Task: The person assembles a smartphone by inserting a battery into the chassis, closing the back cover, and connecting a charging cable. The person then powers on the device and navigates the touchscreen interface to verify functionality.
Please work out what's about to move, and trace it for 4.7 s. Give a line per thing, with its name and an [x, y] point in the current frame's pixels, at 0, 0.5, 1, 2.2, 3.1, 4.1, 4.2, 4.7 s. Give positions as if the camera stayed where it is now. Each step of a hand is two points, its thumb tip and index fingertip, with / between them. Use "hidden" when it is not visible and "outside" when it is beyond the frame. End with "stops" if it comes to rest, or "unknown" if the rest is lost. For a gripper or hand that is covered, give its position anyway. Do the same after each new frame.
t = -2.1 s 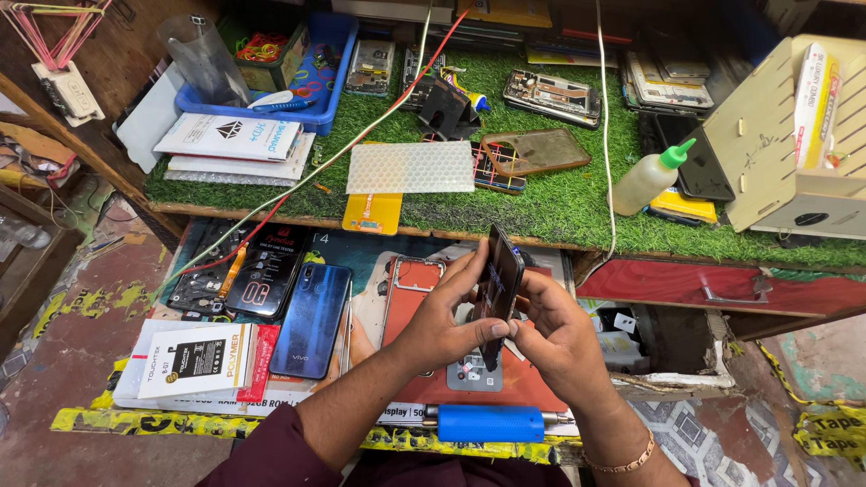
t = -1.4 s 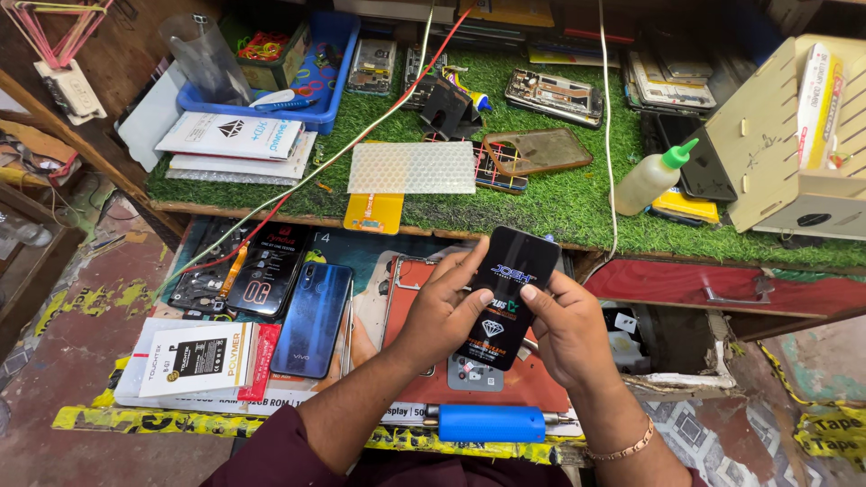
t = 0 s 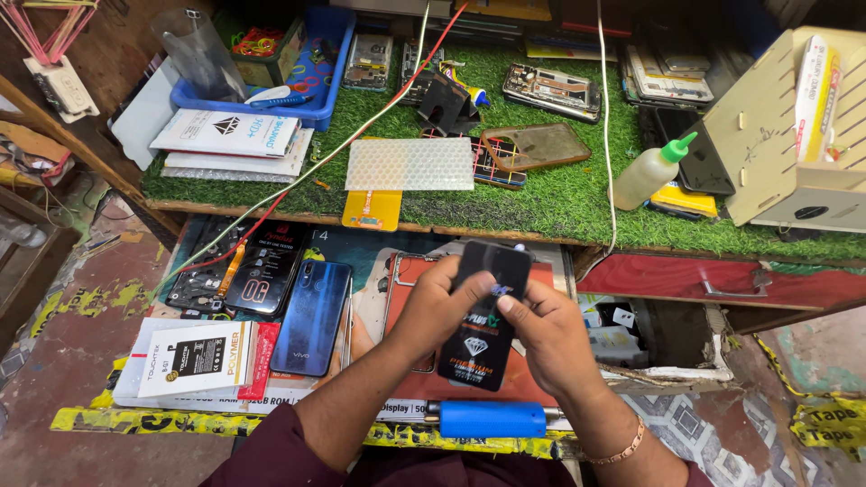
black smartphone with printed screen film: [483, 315] [520, 301] [502, 283] [496, 273] [496, 286] [498, 304] [498, 303] [500, 317]
left hand: [489, 279]/[492, 271] [502, 340]/[518, 301] [492, 320]/[498, 285] [491, 308]/[500, 286] [498, 312]/[505, 299] [497, 303]/[499, 284] [494, 299]/[497, 285] [481, 275]/[488, 306]
right hand: [504, 300]/[491, 285] [563, 272]/[553, 251] [530, 296]/[542, 287] [523, 298]/[549, 245] [518, 281]/[496, 296] [516, 295]/[491, 299] [514, 297]/[489, 295] [494, 307]/[493, 286]

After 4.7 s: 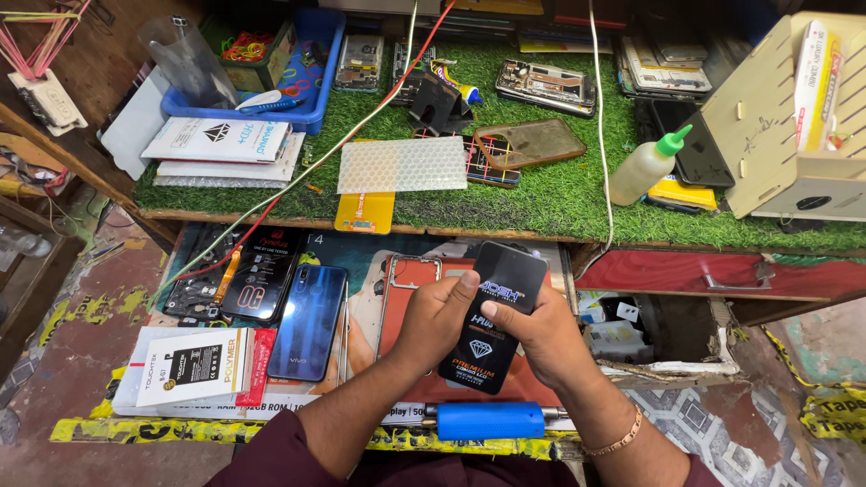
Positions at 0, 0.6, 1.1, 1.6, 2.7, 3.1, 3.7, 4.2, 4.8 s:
black smartphone with printed screen film: [494, 318] [495, 328] [485, 339] [505, 329] [507, 332] [503, 332] [506, 326] stops
pale green-white charging cable: [314, 165] [314, 165] [314, 165] [314, 165] [314, 165] [314, 165] [314, 165] [309, 165] [278, 181]
left hand: [473, 276]/[483, 307] [495, 303]/[498, 283] [460, 267]/[482, 294] [505, 321]/[506, 291] [508, 330]/[505, 300] [505, 325]/[507, 294] [466, 272]/[465, 274] [281, 199]/[278, 196] [157, 358]/[141, 340]
right hand: [488, 308]/[487, 287] [519, 283]/[491, 291] [478, 324]/[472, 308] [517, 281]/[496, 288] [549, 268]/[506, 279] [538, 266]/[502, 279] [557, 260]/[516, 267] [555, 255]/[508, 267] [556, 253]/[510, 263]

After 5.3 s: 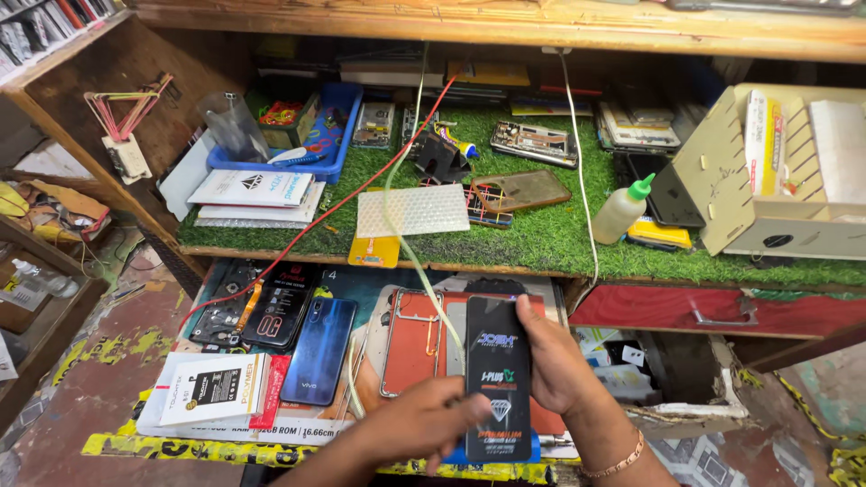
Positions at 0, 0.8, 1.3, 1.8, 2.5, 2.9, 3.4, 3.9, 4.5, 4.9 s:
black smartphone with printed screen film: [498, 379] [463, 289] [484, 322] [481, 328] [467, 306] [468, 310] [463, 309] [474, 312] [480, 326] [481, 328]
pale green-white charging cable: [419, 273] [459, 400] [539, 373] [539, 403] [455, 247] [455, 245] [454, 241] [445, 223] [448, 243] [448, 243]
left hand: [485, 401]/[475, 427] [466, 305]/[481, 319] [484, 333]/[499, 340] [487, 362]/[503, 358] [480, 321]/[493, 316] [485, 330]/[494, 320] [487, 336]/[494, 330] [493, 344]/[500, 335] [484, 369]/[497, 337] [482, 359]/[494, 346]
right hand: [526, 300]/[490, 314] outside [760, 480]/[748, 454] [795, 356]/[776, 328] [523, 369]/[531, 347] [519, 370]/[527, 357] [516, 375]/[522, 358] [540, 343]/[545, 344] [490, 329]/[477, 318] [497, 330]/[482, 322]

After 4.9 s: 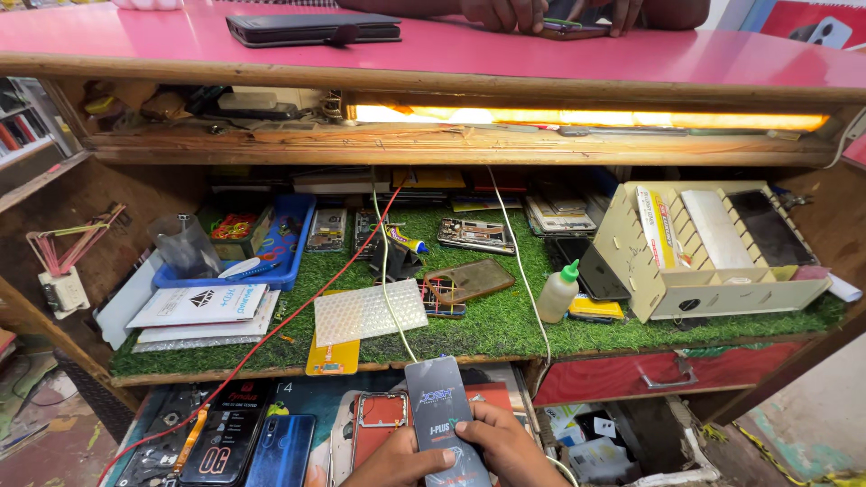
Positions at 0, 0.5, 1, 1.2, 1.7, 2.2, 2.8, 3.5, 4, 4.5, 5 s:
left hand: [448, 456]/[460, 442] [433, 427]/[444, 416] [437, 433]/[445, 412] [443, 443]/[444, 407] [440, 440]/[442, 407] [440, 437]/[440, 404] [439, 433]/[438, 403] [439, 436]/[439, 405] [436, 429]/[435, 397] [434, 425]/[436, 396] [432, 423]/[434, 395]
right hand: [460, 424]/[445, 417] [472, 418]/[461, 410] [471, 420]/[461, 413] [467, 417]/[457, 410] [452, 435]/[448, 402] [457, 433]/[450, 398] [453, 445]/[444, 396] [456, 440]/[446, 401] [445, 469]/[446, 387] [453, 427]/[442, 406] [451, 464]/[446, 392]

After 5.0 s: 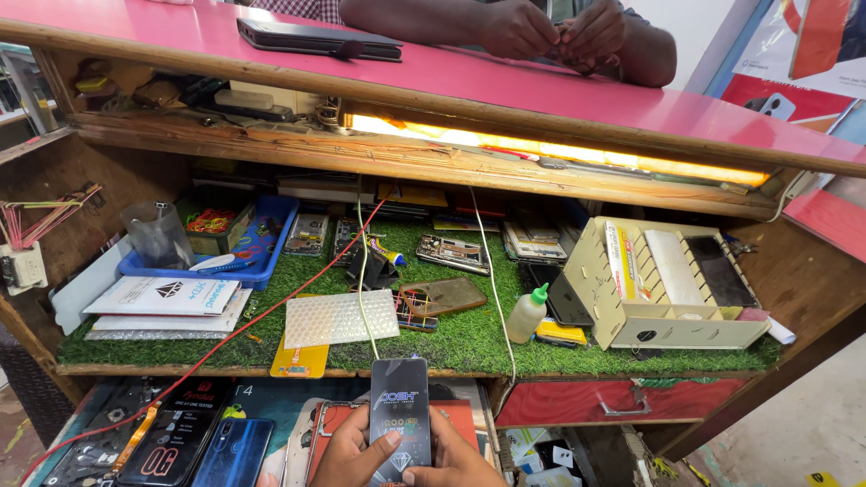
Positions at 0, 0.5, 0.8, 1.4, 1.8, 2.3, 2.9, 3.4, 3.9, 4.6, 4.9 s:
right hand: [409, 475]/[410, 403] [402, 470]/[409, 410] [403, 460]/[401, 422] outside/[401, 409] [390, 474]/[395, 426] [410, 442]/[402, 430] [406, 440]/[404, 409] [402, 458]/[407, 407] [401, 469]/[408, 402] [414, 480]/[406, 400] [416, 480]/[410, 399]

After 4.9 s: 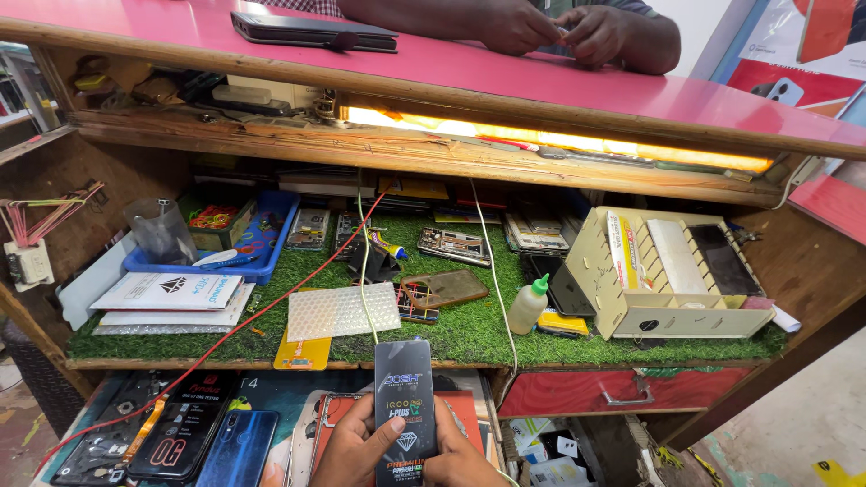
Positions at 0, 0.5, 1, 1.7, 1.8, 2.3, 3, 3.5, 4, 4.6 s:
black smartphone with printed screen film: [405, 411] [407, 416] [406, 428] [406, 435] [406, 436] [401, 444] [398, 448] [396, 451] stops
left hand: [398, 421]/[403, 395] [397, 425]/[406, 409] [395, 424]/[406, 414] [377, 406]/[399, 416] [385, 421]/[401, 408] [376, 409]/[390, 419] [388, 420]/[395, 397] [379, 409]/[391, 402] [366, 394]/[384, 408] [364, 396]/[382, 389]
right hand: [422, 469]/[414, 390] [415, 437]/[408, 415] [417, 447]/[407, 423] [416, 454]/[405, 431] [418, 455]/[406, 433] [412, 466]/[399, 439] [409, 467]/[398, 443] [408, 468]/[395, 446] stops

